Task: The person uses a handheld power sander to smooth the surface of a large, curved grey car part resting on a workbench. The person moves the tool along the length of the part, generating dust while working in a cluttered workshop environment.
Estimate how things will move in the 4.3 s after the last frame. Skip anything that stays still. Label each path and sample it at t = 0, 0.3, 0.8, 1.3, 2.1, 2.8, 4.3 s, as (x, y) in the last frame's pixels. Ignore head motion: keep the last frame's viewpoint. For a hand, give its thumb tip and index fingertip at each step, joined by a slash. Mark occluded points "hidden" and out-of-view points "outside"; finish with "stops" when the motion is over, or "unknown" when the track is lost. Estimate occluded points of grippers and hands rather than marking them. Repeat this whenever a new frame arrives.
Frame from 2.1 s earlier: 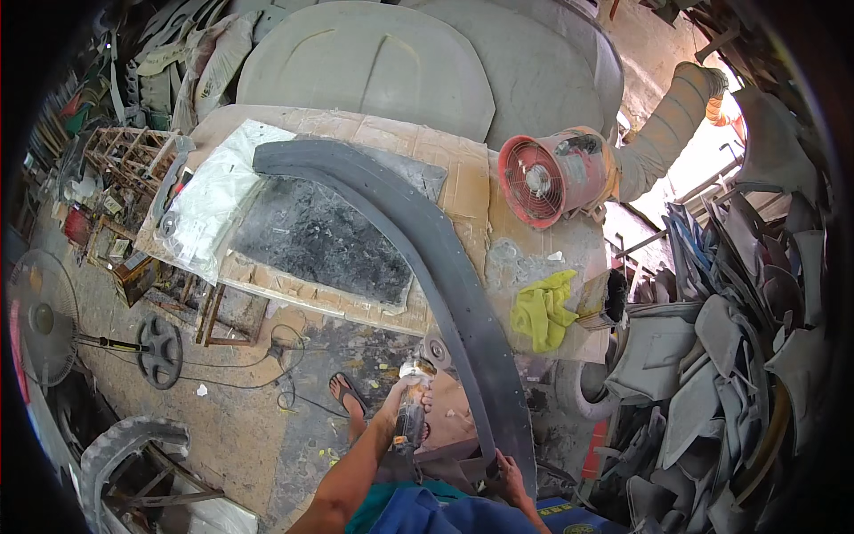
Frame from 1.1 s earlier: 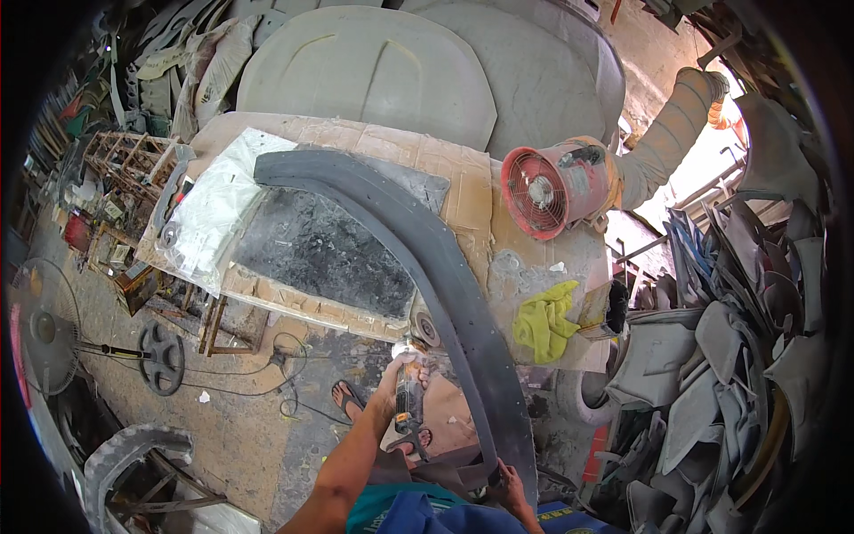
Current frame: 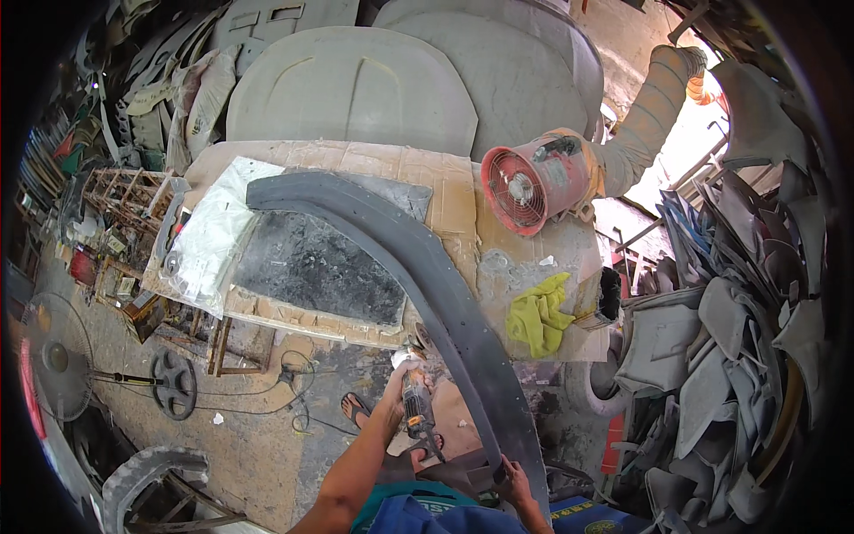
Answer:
handheld power sander: (415, 392) (420, 395) (423, 392) (425, 396) (439, 429) (412, 376) (400, 370)
left hand: (416, 364)/(422, 367) (421, 367)/(426, 370) (423, 365)/(428, 369) (426, 368)/(431, 372) (441, 405)/(445, 409) (413, 343)/(416, 349) (403, 343)/(408, 345)

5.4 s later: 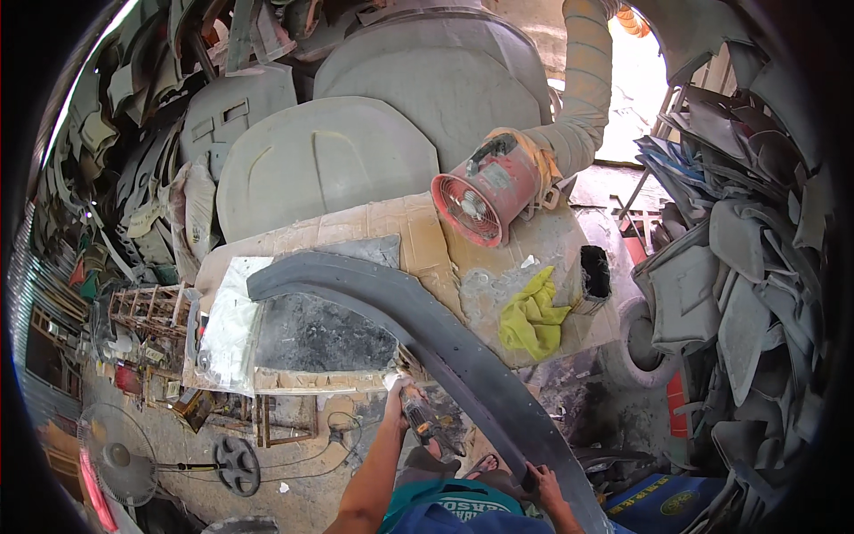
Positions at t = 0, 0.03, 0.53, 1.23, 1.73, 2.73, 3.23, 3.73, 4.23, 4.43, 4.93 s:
left hand: (408, 381)/(411, 383) (407, 380)/(411, 383) (410, 376)/(414, 380) (407, 377)/(411, 379) (409, 374)/(414, 377) (399, 369)/(406, 372) (415, 395)/(421, 398) stops
right hand: (521, 500)/(528, 464) (522, 500)/(528, 465) (523, 501)/(528, 466) (522, 501)/(527, 467) (523, 501)/(528, 466) (523, 495)/(533, 463) (416, 443)/(438, 420) (426, 436)/(446, 416) (417, 439)/(438, 422) stops

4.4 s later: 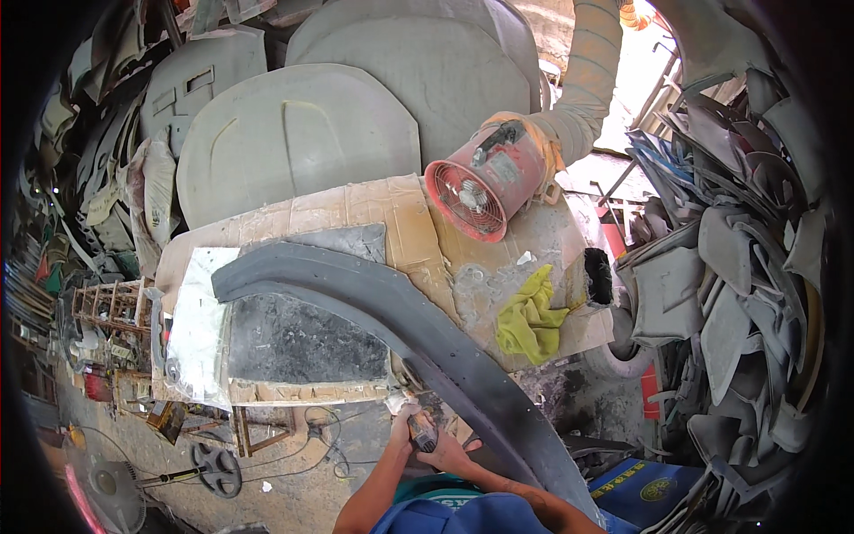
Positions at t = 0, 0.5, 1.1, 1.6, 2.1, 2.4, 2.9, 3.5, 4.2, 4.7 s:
handheld power sander: (414, 419) (413, 415) (418, 423) (412, 413) (425, 424) (431, 430) (425, 417) (437, 430) (446, 433) (448, 435)
left hand: (416, 407)/(419, 408) (414, 403)/(417, 404) (421, 410)/(424, 409) (411, 397)/(417, 400) (425, 409)/(431, 413) (432, 415)/(439, 421) (425, 403)/(430, 404) (439, 418)/(444, 418) (446, 419)/(450, 421) (446, 422)/(452, 424)
right hand: (417, 456)/(434, 434) (415, 451)/(431, 428) (421, 457)/(437, 437) (414, 447)/(430, 423) (426, 460)/(442, 438) (433, 466)/(448, 445) (429, 452)/(442, 432) (441, 467)/(456, 448) (450, 466)/(462, 445) (452, 468)/(462, 445)

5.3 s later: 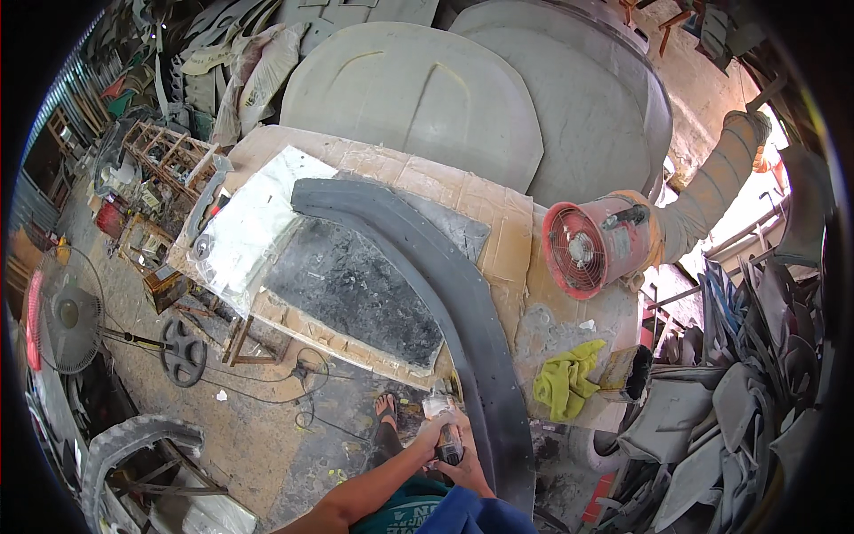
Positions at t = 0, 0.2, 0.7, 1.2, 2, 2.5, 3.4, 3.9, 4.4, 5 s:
handheld power sander: (446, 431) (443, 428) (443, 421) (442, 410) (439, 400) (437, 391) (445, 419) (445, 424) (436, 396) (440, 404)
left hand: (454, 418)/(455, 421) (452, 414)/(453, 416) (452, 408)/(454, 410) (450, 399)/(451, 399) (446, 386)/(449, 389) (444, 378)/(446, 381) (453, 406)/(456, 409) (454, 411)/(456, 413) (446, 384)/(446, 384) (448, 392)/(450, 393)
right hand: (434, 465)/(452, 453) (433, 462)/(450, 449) (433, 454)/(450, 444) (432, 445)/(451, 433) (430, 434)/(450, 419) (429, 425)/(448, 416) (432, 453)/(452, 440) (434, 459)/(455, 436) (428, 432)/(450, 420) (431, 438)/(448, 428)

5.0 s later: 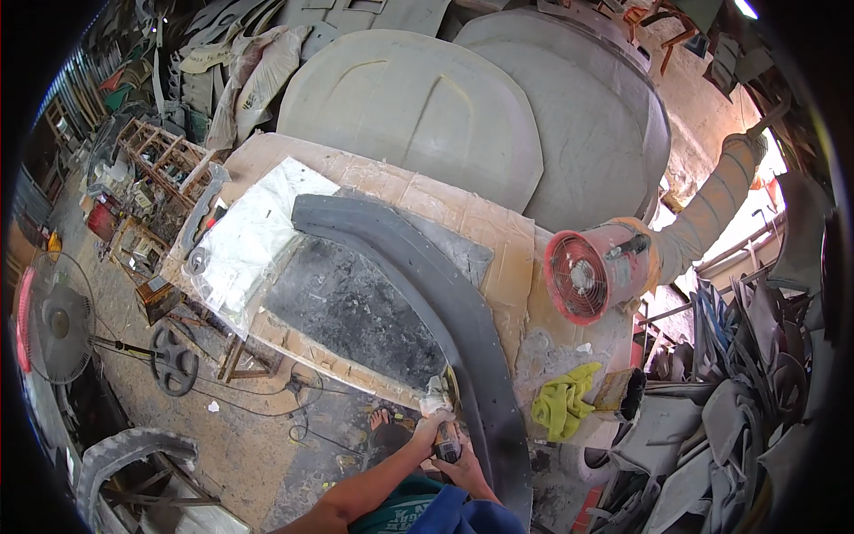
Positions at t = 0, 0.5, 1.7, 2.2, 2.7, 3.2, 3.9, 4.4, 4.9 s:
handheld power sander: (443, 429) (450, 458) (439, 417) (449, 451) (452, 461) (445, 436) (442, 426) (441, 419) (440, 411)
left hand: (451, 417)/(452, 417) (458, 445)/(460, 447) (448, 405)/(448, 405) (454, 437)/(456, 438) (458, 450)/(460, 451) (450, 422)/(452, 423) (449, 414)/(450, 416) (447, 407)/(447, 407) (447, 401)/(448, 399)
right hand: (435, 461)/(450, 451) (440, 491)/(457, 477) (432, 450)/(447, 440) (439, 484)/(454, 472) (441, 496)/(460, 479) (437, 467)/(453, 454) (433, 458)/(448, 449) (432, 451)/(444, 443) (432, 447)/(444, 437)

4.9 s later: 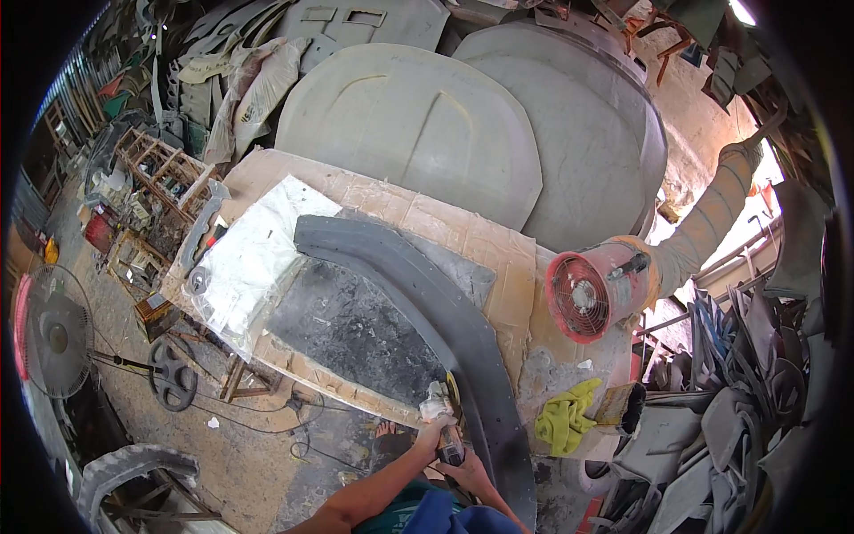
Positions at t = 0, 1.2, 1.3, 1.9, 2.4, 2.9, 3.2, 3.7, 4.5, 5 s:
handheld power sander: (446, 431) (453, 466) (452, 459) (447, 437) (446, 467) (455, 461) (454, 450) (452, 437) (455, 458) (456, 465)
left hand: (453, 421)/(453, 419) (460, 455)/(462, 453) (459, 448)/(461, 446) (455, 427)/(454, 424) (452, 450)/(451, 450) (463, 450)/(462, 451) (463, 439)/(461, 440) (459, 425)/(457, 425) (461, 446)/(461, 446) (463, 452)/(463, 451)
right hand: (439, 466)/(450, 456) (445, 498)/(461, 477) (446, 491)/(462, 468) (444, 472)/(457, 454) (439, 497)/(456, 477) (447, 494)/(462, 474) (448, 482)/(463, 460) (448, 471)/(459, 455) (446, 491)/(460, 479) (449, 496)/(462, 484)

